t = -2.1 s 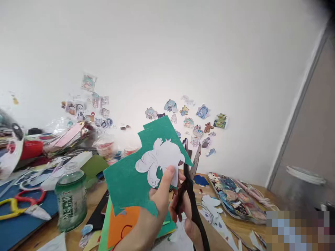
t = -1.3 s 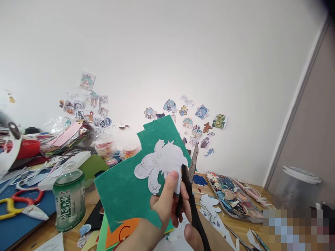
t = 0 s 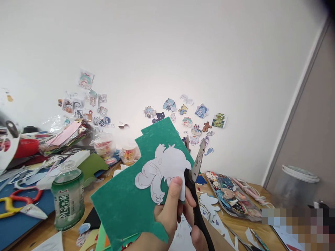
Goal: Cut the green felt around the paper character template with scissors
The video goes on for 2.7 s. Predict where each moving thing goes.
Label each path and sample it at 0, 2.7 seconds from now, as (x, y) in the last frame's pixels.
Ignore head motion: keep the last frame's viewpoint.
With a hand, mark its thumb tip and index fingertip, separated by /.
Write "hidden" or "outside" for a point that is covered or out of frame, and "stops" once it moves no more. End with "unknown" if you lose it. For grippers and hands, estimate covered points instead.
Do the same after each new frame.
green felt sheet with paper character template: (144, 183) (158, 149)
left hand: (181, 172)/(192, 207) (172, 173)/(159, 186)
right hand: (183, 237)/(168, 206) (198, 238)/(183, 223)

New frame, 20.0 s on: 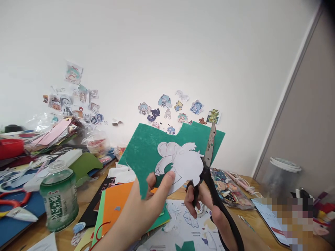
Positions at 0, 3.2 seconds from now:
green felt sheet with paper character template: (169, 153) (184, 151)
left hand: (172, 175)/(155, 192) (167, 161)/(159, 174)
right hand: (214, 206)/(190, 200) (195, 183)/(208, 180)

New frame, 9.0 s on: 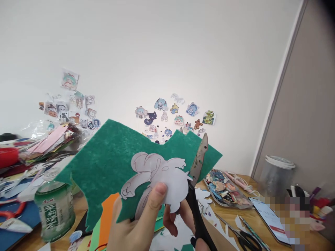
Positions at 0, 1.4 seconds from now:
black-handled scissors: (192, 192) (184, 200)
right hand: outside/(174, 229) (185, 244)/(189, 234)

